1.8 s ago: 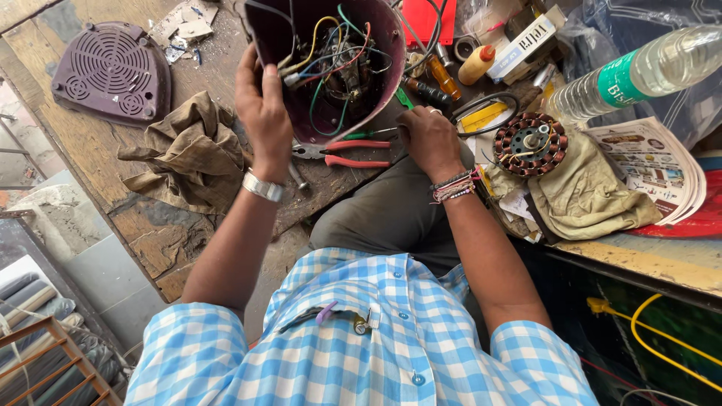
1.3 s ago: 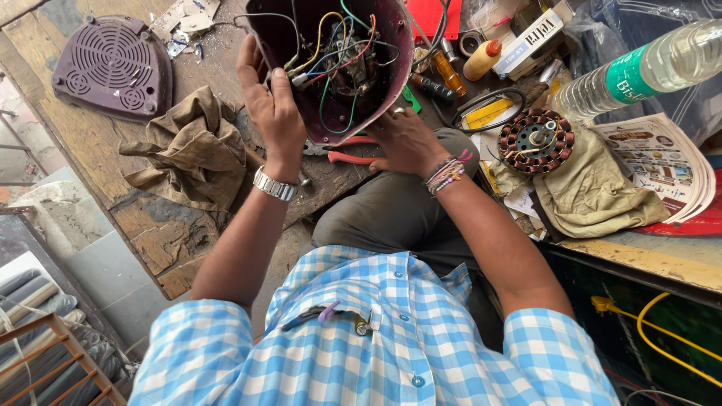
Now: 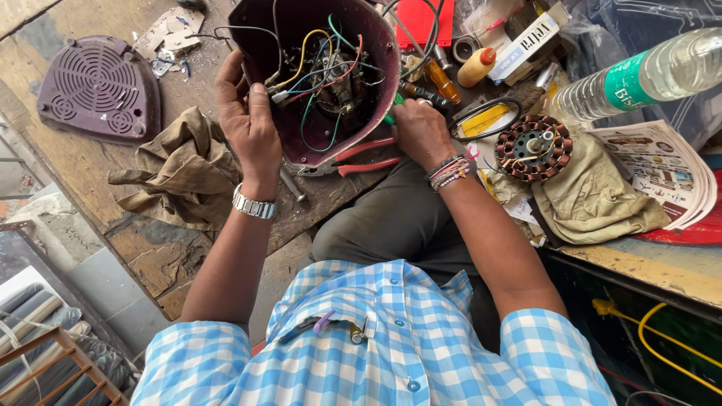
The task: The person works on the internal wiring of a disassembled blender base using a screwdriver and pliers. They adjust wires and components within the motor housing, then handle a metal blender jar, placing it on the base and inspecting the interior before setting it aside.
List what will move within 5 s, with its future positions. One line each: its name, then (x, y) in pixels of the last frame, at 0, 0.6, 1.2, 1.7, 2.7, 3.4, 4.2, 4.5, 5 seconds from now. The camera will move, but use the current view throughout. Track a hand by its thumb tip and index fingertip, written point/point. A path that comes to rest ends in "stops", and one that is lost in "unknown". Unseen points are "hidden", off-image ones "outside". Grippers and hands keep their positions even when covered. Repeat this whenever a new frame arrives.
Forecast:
purple blender base housing with motor and wires: (316, 77) (315, 78) (315, 74) (312, 93) (317, 98) stops
orange-handled screwdriver: (438, 77) (438, 77) (428, 69) (478, 57) (484, 124) (355, 129) (353, 123) (358, 117) (374, 95)
left hand: (257, 87)/(237, 53) (256, 88)/(237, 56) (258, 87)/(239, 56) (273, 126)/(228, 101) (270, 119)/(234, 85) (272, 115)/(240, 85) stops
right hand: (394, 128)/(396, 120) (435, 92)/(443, 82) (445, 76)/(448, 72) (491, 66)/(524, 17) (452, 123)/(559, 101) (347, 138)/(359, 94) (344, 133)/(354, 87) (348, 125)/(361, 77) (362, 105)/(389, 55)

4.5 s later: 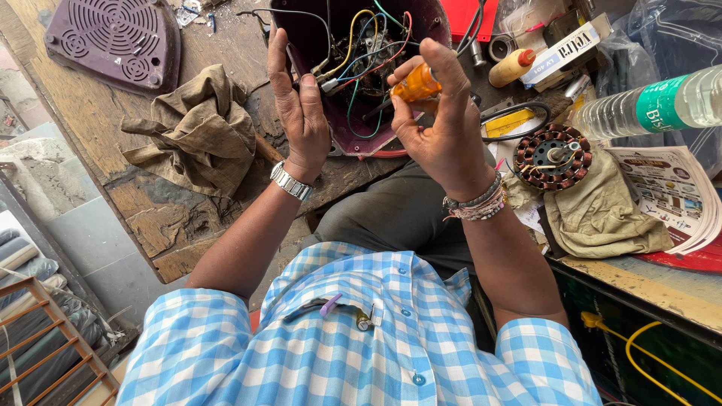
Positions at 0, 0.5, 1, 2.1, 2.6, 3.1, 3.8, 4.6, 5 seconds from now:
purple blender base housing with motor and wires: (361, 68) (361, 67) (359, 67) (357, 57) (358, 71) (357, 74) (354, 80) (362, 82) (365, 82)
orange-handled screwdriver: (416, 86) (434, 67) (429, 72) (381, 95) (388, 100) (395, 106) (389, 123) (392, 139) (395, 124)
left hand: (307, 81)/(280, 42) (306, 81)/(280, 41) (306, 81)/(279, 43) (302, 72)/(278, 33) (302, 85)/(279, 41) (304, 94)/(275, 50) (301, 97)/(280, 58) (310, 99)/(294, 58) (312, 97)/(296, 56)
right hand: (393, 97)/(428, 43) (409, 79)/(457, 27) (407, 87)/(448, 37) (357, 101)/(358, 114) (374, 95)/(359, 94) (377, 105)/(387, 118) (368, 108)/(355, 110) (379, 168)/(375, 175) (365, 87)/(357, 94)

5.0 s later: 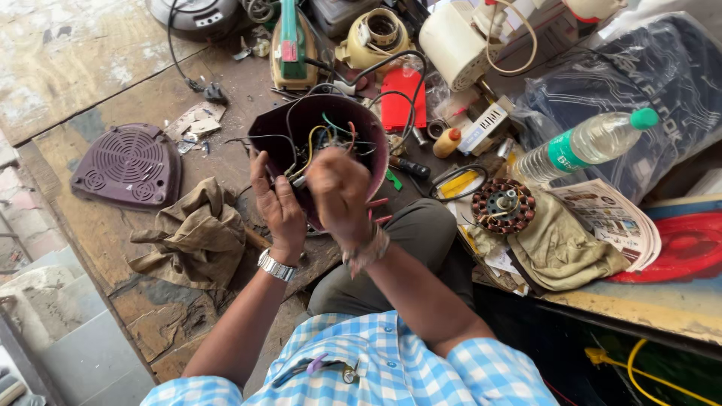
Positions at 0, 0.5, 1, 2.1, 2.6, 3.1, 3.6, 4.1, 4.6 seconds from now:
orange-handled screwdriver: (336, 186) (332, 184) (334, 185) (333, 188) (321, 183) (334, 179) (329, 179) (328, 176) (327, 171)
left hand: (278, 178)/(261, 151) (273, 180)/(259, 155) (275, 183)/(265, 158) (278, 187)/(281, 168) (278, 186)/(281, 166) (278, 185)/(281, 166) (278, 184)/(281, 164) (276, 182)/(278, 162) (276, 181)/(275, 158)
right hand: (305, 164)/(303, 170) (302, 165)/(301, 165) (316, 169)/(311, 171) (307, 186)/(310, 176) (294, 179)/(303, 163) (309, 166)/(319, 163) (305, 162)/(303, 164) (317, 151)/(315, 152) (313, 144)/(316, 143)

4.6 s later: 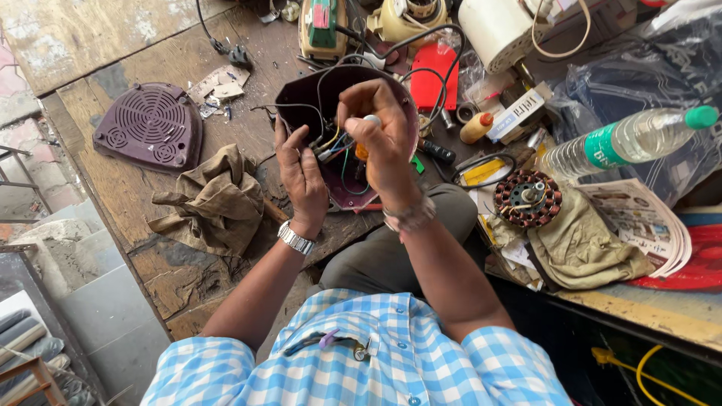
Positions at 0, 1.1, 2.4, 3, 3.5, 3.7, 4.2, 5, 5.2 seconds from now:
purple blender base housing with motor and wires: (346, 135) (347, 133) (348, 130) (343, 129) (343, 118) stops
orange-handled screwdriver: (364, 144) (367, 145) (365, 150) (365, 128) (349, 139) (359, 135) hidden hidden hidden
left hand: (305, 151)/(307, 127) (305, 148)/(301, 122) (305, 149)/(301, 123) (305, 148)/(301, 121) (337, 150)/(339, 137) (362, 167)/(357, 154) (357, 159)/(359, 145) (357, 159)/(355, 140) (356, 155)/(349, 140)
right hand: (354, 115)/(356, 114) (338, 129)/(343, 123) (340, 133)/(340, 129) (353, 122)/(344, 110) (337, 132)/(363, 113) (356, 143)/(352, 121) (345, 143)/(342, 129) (341, 138)/(341, 122) (339, 141)/(335, 123)

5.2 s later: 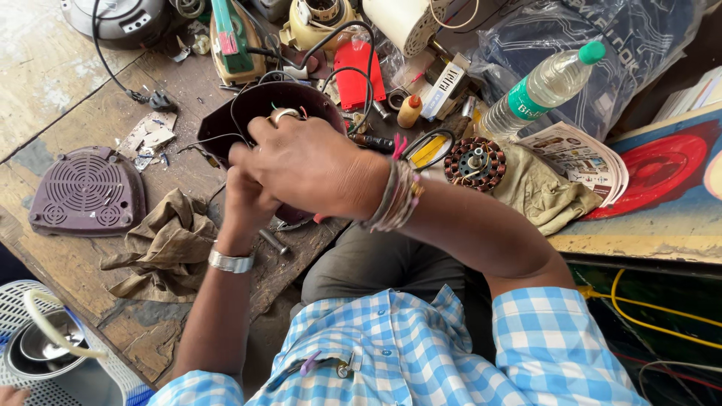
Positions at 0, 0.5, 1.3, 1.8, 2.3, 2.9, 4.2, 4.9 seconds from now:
orange-handled screwdriver: hidden hidden hidden (292, 160) (277, 173) (379, 98) (356, 126) (321, 128)
left hand: (293, 177)/(282, 165) (284, 173)/(285, 165) (296, 189)/(284, 190) (247, 182)/(204, 168) (265, 187)/(222, 166) (261, 184)/(217, 158) unknown
right hand: (264, 173)/(255, 156) (266, 180)/(265, 161) (265, 182)/(269, 159) (277, 178)/(282, 148) (273, 166)/(249, 156) (387, 109)/(396, 60) (353, 127)/(364, 87) (316, 130)/(310, 94)

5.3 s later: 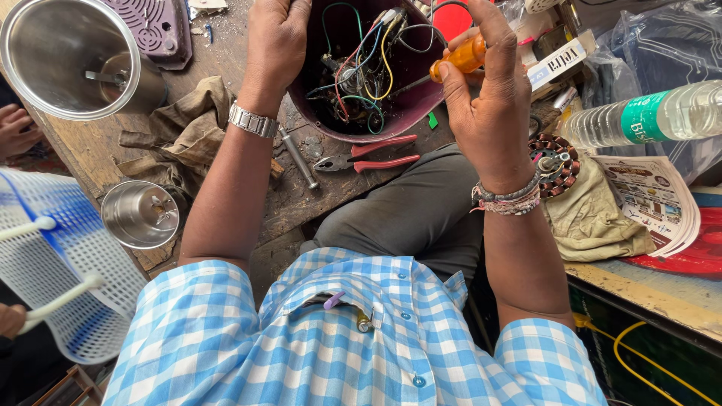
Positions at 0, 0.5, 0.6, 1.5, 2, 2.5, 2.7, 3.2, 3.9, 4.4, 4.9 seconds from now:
purple blender base housing with motor and wires: (365, 62) (367, 64) (364, 64) (357, 67) (359, 69) (358, 72) (352, 70) (352, 68) (352, 63) (350, 66) (358, 59)
orange-handled screwdriver: (455, 61) (436, 57) (437, 61) (446, 50) (458, 46) (441, 57) (429, 54) (423, 46) (423, 54) (411, 42) (418, 35)
left hand: outside/(303, 14) outside/(306, 12) outside/(309, 6) (295, 2)/outside (296, 7)/outside (298, 10)/(308, 1) (295, 9)/(305, 0) (294, 6)/(303, 1) (293, 2)/outside (292, 2)/outside (291, 6)/(297, 1)
right hand: (443, 61)/(474, 14) (458, 8)/(442, 10) (471, 7)/outside (433, 54)/(409, 70) (445, 59)/(435, 73) (422, 55)/(422, 73) (446, 12)/(420, 15) (383, 39)/(415, 29) (402, 49)/(395, 7) (404, 57)/(391, 20) (400, 58)/(402, 8)

